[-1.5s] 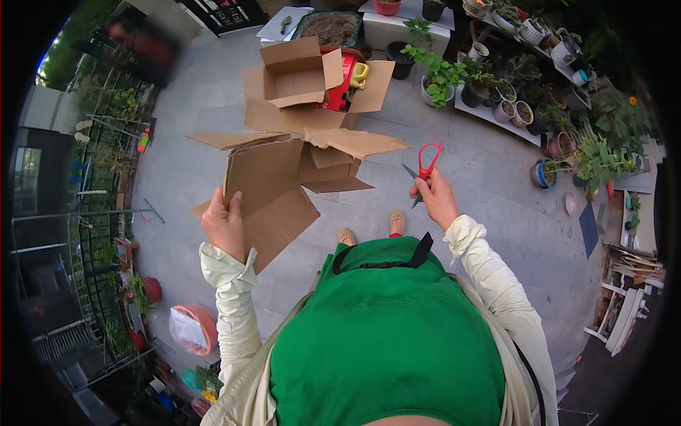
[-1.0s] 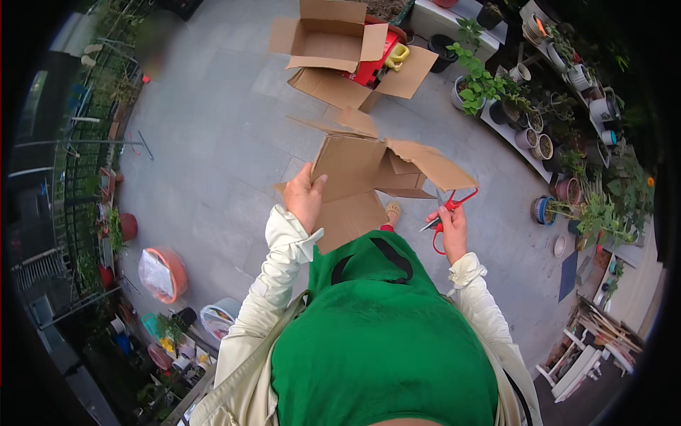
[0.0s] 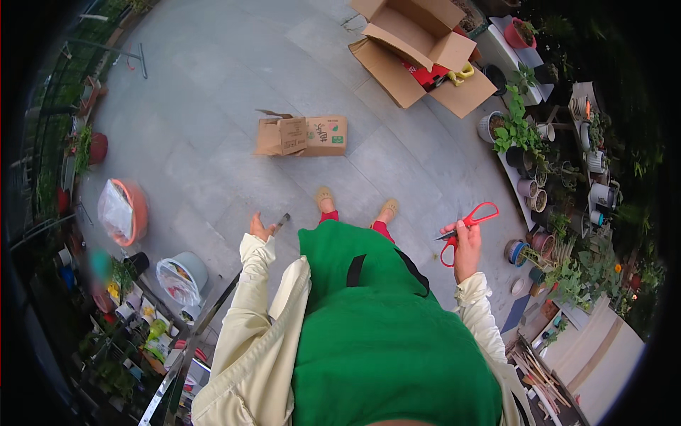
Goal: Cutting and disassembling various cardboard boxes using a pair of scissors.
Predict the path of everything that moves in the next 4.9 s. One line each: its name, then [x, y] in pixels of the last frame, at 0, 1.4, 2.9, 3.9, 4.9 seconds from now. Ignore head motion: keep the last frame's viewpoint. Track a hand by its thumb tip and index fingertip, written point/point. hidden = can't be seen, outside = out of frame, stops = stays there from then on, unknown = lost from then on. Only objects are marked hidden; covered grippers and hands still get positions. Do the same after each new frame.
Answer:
red-handled scissors: [462, 228] [466, 168] [335, 5] [394, 5] [346, 16]
left hand: [274, 226]/[257, 211] [244, 208]/[247, 216] [213, 160]/[217, 167] [116, 135]/[118, 144] [175, 80]/[178, 86]
right hand: [462, 221]/[460, 219] [467, 163]/[462, 161] [330, 2]/[332, 5] outside/[391, 3] [345, 11]/[346, 14]

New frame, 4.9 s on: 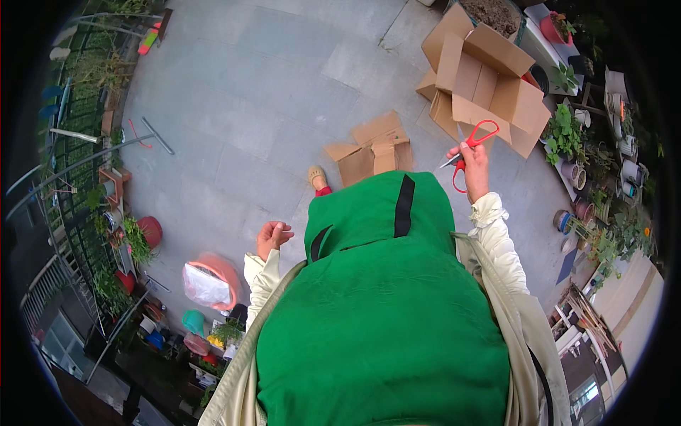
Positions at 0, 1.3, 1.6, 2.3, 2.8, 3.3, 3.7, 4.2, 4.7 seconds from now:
red-handled scissors: [466, 149] [451, 197] [452, 208] [421, 168] [433, 133] [464, 151] [466, 165] [481, 180] [478, 144]
left hand: [277, 222]/[281, 223] [265, 244]/[267, 246] [263, 221]/[265, 221] [259, 224]/[261, 225] [272, 204]/[274, 206] [290, 192]/[291, 196] [288, 166]/[288, 169] [289, 164]/[288, 167] [280, 179]/[281, 184]
right hand: [464, 143]/[462, 141] [448, 195]/[447, 192] [449, 204]/[448, 202] [413, 172]/[415, 169] [425, 133]/[427, 133] [460, 147]/[458, 148] [463, 161]/[461, 161] [472, 166]/[471, 173] [472, 126]/[468, 136]

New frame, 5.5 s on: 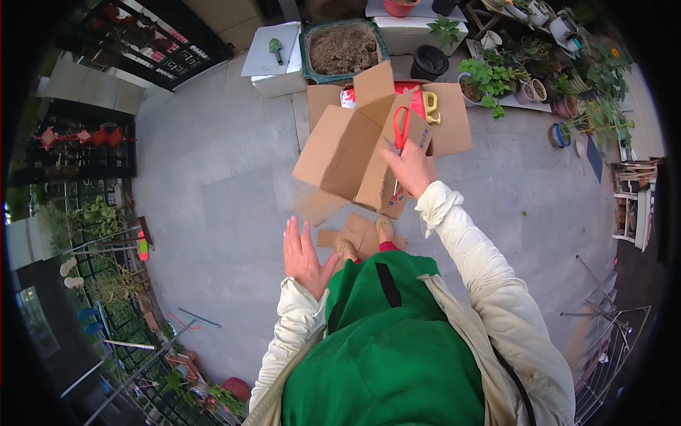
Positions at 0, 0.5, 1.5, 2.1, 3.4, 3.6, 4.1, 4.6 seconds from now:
red-handled scissors: [399, 151] [373, 194] [369, 148] [361, 210] [352, 201] [306, 236] [313, 230] [341, 243]
cardboard box with red and blue print: [360, 149] [289, 214] [295, 226] [296, 238] [255, 253] [281, 254] [282, 265] [292, 277]
left hand: [331, 251]/[309, 225] [269, 264]/[262, 251] [246, 289]/[260, 273] [249, 291]/[260, 275] [197, 305]/[206, 288] [205, 295]/[220, 282] [214, 296]/[230, 283] [222, 298]/[237, 285]
right hand: [384, 148]/[396, 151] [343, 207]/[355, 203] [366, 152]/[376, 161] [359, 218]/[373, 228] [340, 239]/[357, 213] [306, 271]/[324, 225] [315, 264]/[332, 225] [347, 264]/[368, 239]

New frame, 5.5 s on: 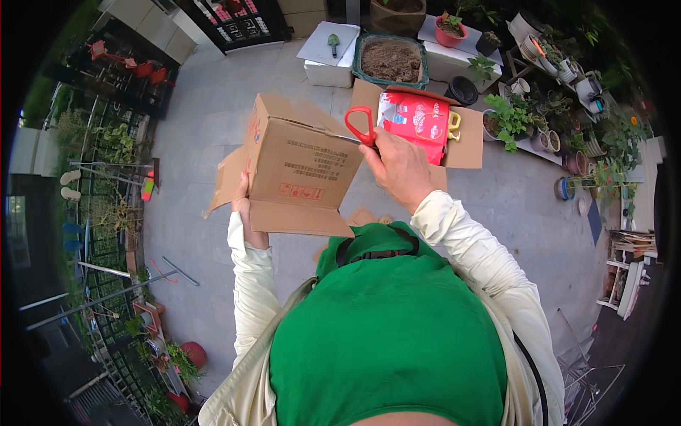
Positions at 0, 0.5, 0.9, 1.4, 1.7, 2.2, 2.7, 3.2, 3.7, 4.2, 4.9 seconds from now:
red-handled scissors: [365, 136] [360, 128] [374, 170] [371, 155] [398, 185] [432, 180] [447, 180] [444, 153] [466, 150] [465, 132] [430, 177]
cardboard box with red and blue print: [293, 165] [310, 172] [307, 183] [303, 174] [311, 193] [292, 158] [330, 143] [384, 131] [364, 134] [351, 152] [322, 150]
left hand: [240, 172]/[253, 162] [262, 182]/[277, 174] [272, 190]/[277, 180] [279, 193]/[282, 184] [266, 201]/[269, 190] [233, 201]/[246, 187] [240, 204]/[262, 184] [270, 178]/[256, 176] [290, 169]/[290, 157] [280, 183]/[279, 167] [255, 180]/[256, 169]
right hand: [366, 149]/[377, 141] [368, 140]/[376, 135] [383, 175]/[387, 173] [382, 168]/[387, 166] [409, 191]/[409, 186] [426, 160]/[427, 169] [420, 166]/[428, 156] [426, 166]/[429, 151] [444, 164]/[455, 166] [449, 140]/[455, 131] [424, 180]/[419, 169]

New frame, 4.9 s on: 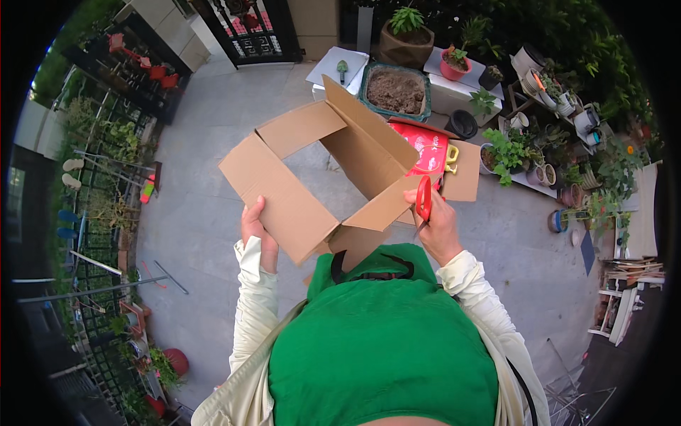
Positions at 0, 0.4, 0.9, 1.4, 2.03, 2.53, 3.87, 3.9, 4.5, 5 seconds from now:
red-handled scissors: [424, 208] [426, 201] [426, 222] [325, 261] [295, 276] [430, 238] [451, 318] [451, 318] [387, 333] [364, 362]
cardboard box with red and blue print: [325, 176] [360, 181] [355, 182] [284, 170] [305, 227] [264, 278] [353, 282] [353, 280] [352, 268] [352, 268]
left hand: [258, 197]/[260, 187] [287, 196]/[262, 185] [282, 167]/[274, 159] [241, 156]/[257, 146] [282, 230]/[285, 221] [259, 285]/[255, 279] [331, 325]/[321, 316] [330, 327]/[319, 320] [389, 332]/[392, 332] [366, 357]/[367, 362]
right hand: [418, 210]/[414, 199] [415, 196]/[413, 184] [410, 219]/[410, 210] [326, 256]/[323, 253] [298, 279]/[290, 273] [418, 236]/[412, 234] [442, 315]/[438, 313] [442, 315]/[438, 313] [388, 348]/[389, 336] [470, 326]/[468, 328]

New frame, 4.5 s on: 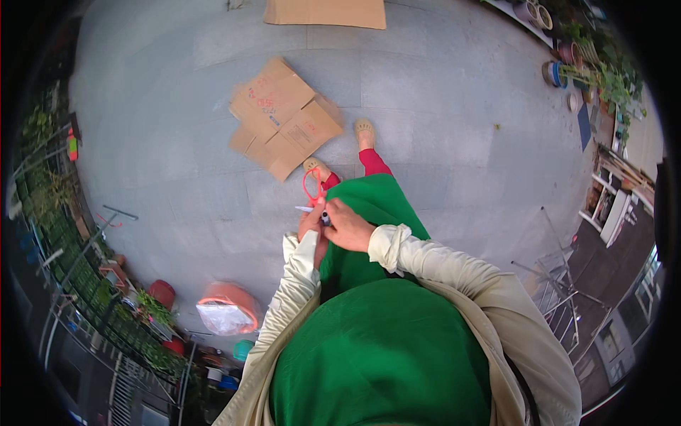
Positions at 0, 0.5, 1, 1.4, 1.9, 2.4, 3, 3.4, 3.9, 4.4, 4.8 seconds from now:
red-handled scissors: [317, 200] [306, 244] [313, 243] [321, 247] [326, 250] [326, 241] [278, 204] [242, 183] [328, 3] outside outside
left hand: [319, 198]/[326, 196] [307, 237]/[312, 243] [314, 241]/[317, 247] [321, 245]/[324, 250] [327, 248]/[331, 252] [327, 236]/[330, 242] [276, 202]/[287, 202] [233, 178]/[248, 175] [290, 37]/[282, 43] [315, 60]/[322, 64] [321, 70]/[329, 74]
right hand: [323, 226]/[322, 204] [456, 178]/[453, 180] [380, 181]/[369, 182] [384, 171]/[373, 173] [380, 166]/[383, 179] [389, 176]/[392, 178] [300, 222]/[293, 207] [280, 208]/[272, 183] [335, 27]/[337, 26] outside outside

